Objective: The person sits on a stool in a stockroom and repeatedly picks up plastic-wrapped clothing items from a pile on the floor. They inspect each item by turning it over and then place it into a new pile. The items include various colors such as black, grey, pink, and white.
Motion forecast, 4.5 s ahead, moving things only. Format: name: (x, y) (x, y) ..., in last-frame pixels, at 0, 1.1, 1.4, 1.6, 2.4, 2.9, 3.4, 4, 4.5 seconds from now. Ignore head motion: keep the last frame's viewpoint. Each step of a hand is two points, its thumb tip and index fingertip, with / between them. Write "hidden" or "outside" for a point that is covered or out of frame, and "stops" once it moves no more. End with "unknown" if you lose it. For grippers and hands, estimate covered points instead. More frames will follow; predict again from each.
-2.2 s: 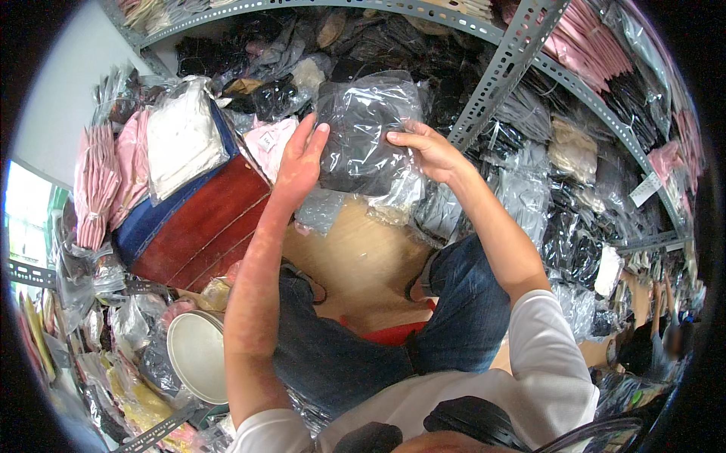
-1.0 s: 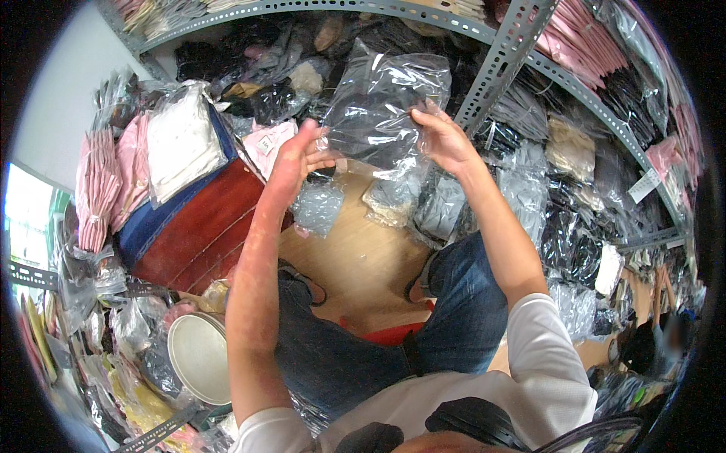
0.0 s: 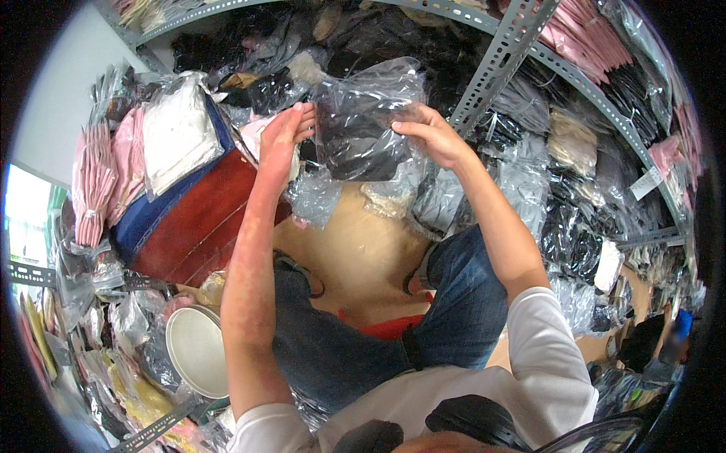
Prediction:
black garment in clear plastic bag: (364, 128) (351, 145) (339, 140) (338, 143) (332, 114) (357, 134) (396, 138) (404, 174) (403, 172)
left hand: (299, 108)/(310, 107) (291, 108)/(296, 104) (269, 101)/(280, 97) (265, 101)/(277, 96) (296, 108)/(319, 102) (304, 106)/(319, 103) (313, 120)/(312, 124) (288, 182)/(279, 175) (277, 189)/(274, 178)
right hand: (395, 127)/(389, 108) (385, 145)/(379, 123) (375, 143)/(374, 119) (374, 143)/(371, 121) (377, 145)/(372, 115) (391, 123)/(376, 112) (414, 140)/(412, 125) (425, 176)/(438, 164) (345, 210)/(344, 211)

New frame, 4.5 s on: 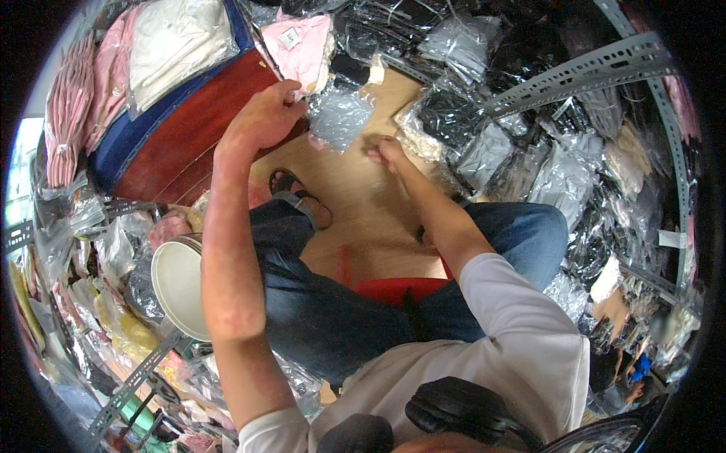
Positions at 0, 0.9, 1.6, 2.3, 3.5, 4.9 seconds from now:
grey garment in clear plastic bag: (339, 116) (343, 116) (349, 61) outside (519, 49) (501, 53)
left hand: (304, 108)/(300, 92) (304, 129)/(296, 113) (345, 85)/(315, 70) (351, 4)/outside outside outside
right hand: (371, 138)/(369, 139) (365, 129)/(369, 131) (381, 71)/(385, 77) (521, 36)/(514, 27) (521, 61)/(520, 52) (525, 60)/(499, 53)

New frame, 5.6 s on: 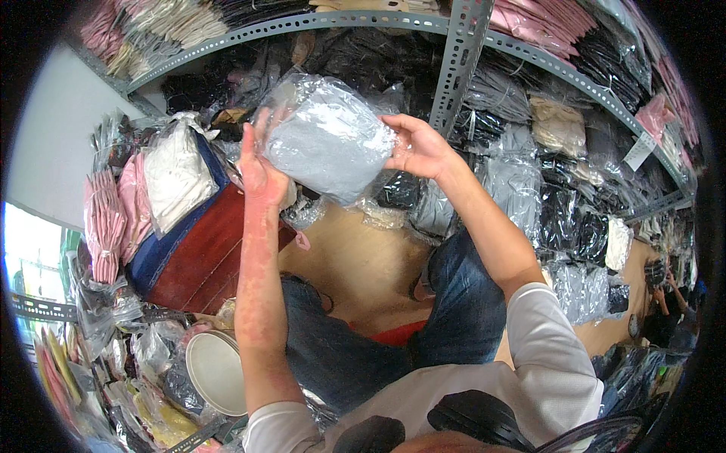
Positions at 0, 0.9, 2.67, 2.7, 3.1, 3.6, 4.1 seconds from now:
grey garment in clear plastic bag: (328, 138) (316, 123) (370, 173) (378, 170) (395, 196) (375, 176) (376, 182)
left hand: (246, 125)/(273, 110) (296, 136)/(313, 125) (323, 164)/(318, 157) (325, 169)/(318, 161) (338, 181)/(332, 174) (325, 194)/(322, 188) (303, 191)/(298, 181)
right hand: (388, 118)/(367, 123) (352, 166)/(343, 159) (396, 160)/(400, 154) (401, 163)/(408, 156) (408, 184)/(418, 186) (412, 188)/(389, 178) (402, 183)/(388, 167)

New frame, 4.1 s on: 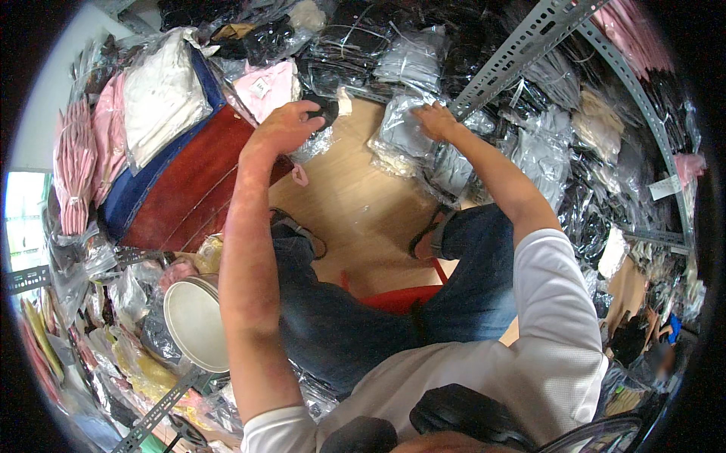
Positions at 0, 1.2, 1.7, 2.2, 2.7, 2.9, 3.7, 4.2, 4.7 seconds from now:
flat pink garment in labelled plastic bag: (268, 91) (268, 91) (268, 91) (268, 91) (268, 91) (266, 95) (292, 72) (286, 37) (290, 30)
left hand: (320, 122)/(314, 109) (303, 151)/(296, 139) (280, 140)/(274, 134) (256, 158)/(248, 149) (255, 170)/(247, 160) (260, 165)/(251, 154) (277, 96)/(279, 115) (267, 60)/(281, 56) (274, 68)/(272, 47)
right hand: (424, 131)/(412, 111) (402, 147)/(408, 110) (403, 140)/(407, 109) (334, 137)/(339, 126) (282, 122)/(282, 119) (287, 122)/(284, 119) (326, 42)/(317, 34) (367, 36)/(363, 28) (372, 38)/(362, 27)

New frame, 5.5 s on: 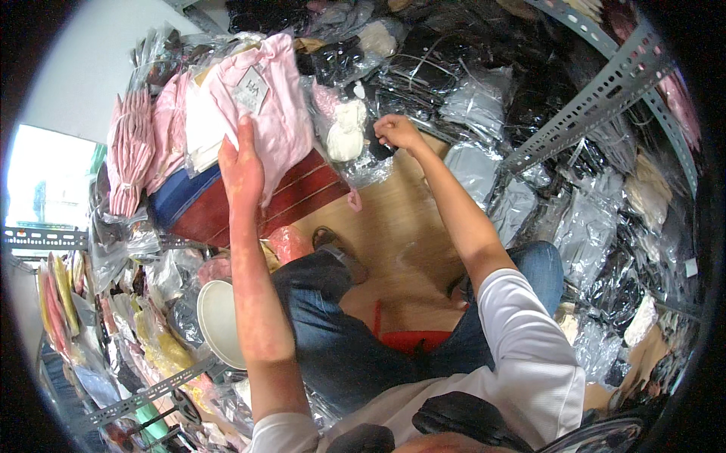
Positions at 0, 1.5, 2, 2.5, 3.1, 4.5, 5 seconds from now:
flat pink garment in labelled plastic bag: (264, 113) (250, 140) (326, 93) (385, 84) (315, 116) (167, 171) (124, 130)
crumpled pink garment in clear plastic bag: (326, 104) (364, 100) (395, 69) (465, 70) (419, 79) hidden (209, 82)
left hand: (245, 121)/(243, 125) (232, 144)/(234, 147) (324, 83)/(345, 80) (437, 84)/(430, 72) (304, 93)/(321, 92) (134, 208)/(136, 183) (167, 205)/(181, 165)
right hand: (375, 127)/(374, 128) (357, 53)/(354, 49) outside (520, 24)/(509, 14) (430, 101)/(428, 90) (182, 101)/(185, 96) (89, 99)/(88, 76)

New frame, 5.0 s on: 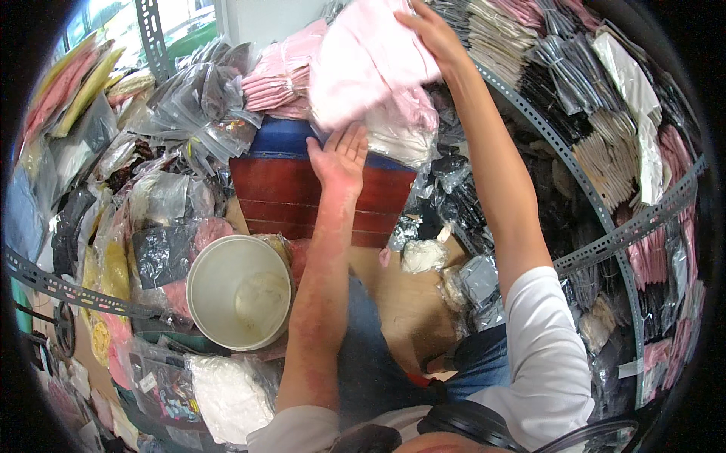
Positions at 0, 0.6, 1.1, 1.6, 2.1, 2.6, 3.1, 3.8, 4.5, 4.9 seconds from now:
flat pink garment in labelled plastic bag: (370, 59) (306, 47) stops
white garment in clear plastic bag: (423, 256) (423, 256) (423, 256) (423, 256) (423, 256) (423, 256) (423, 256) (461, 208) (503, 232) (501, 232)
left hand: (308, 138)/(344, 125) (314, 129)/(340, 126) (413, 142)/(411, 148) (428, 198)/(422, 190) (428, 207)/(420, 195) (438, 219)/(430, 208) (430, 238)/(422, 228) (469, 202)/(444, 202) (514, 202)/(510, 205) (518, 208)/(513, 214)
right hand: (399, 16)/outside (347, 36)/(352, 38) (472, 188)/(462, 174) (464, 280)/(460, 267) (466, 274)/(463, 260) (466, 272)/(463, 256) (423, 259)/(428, 234) (473, 215)/(478, 208) (534, 247)/(532, 253) (538, 238)/(530, 232)

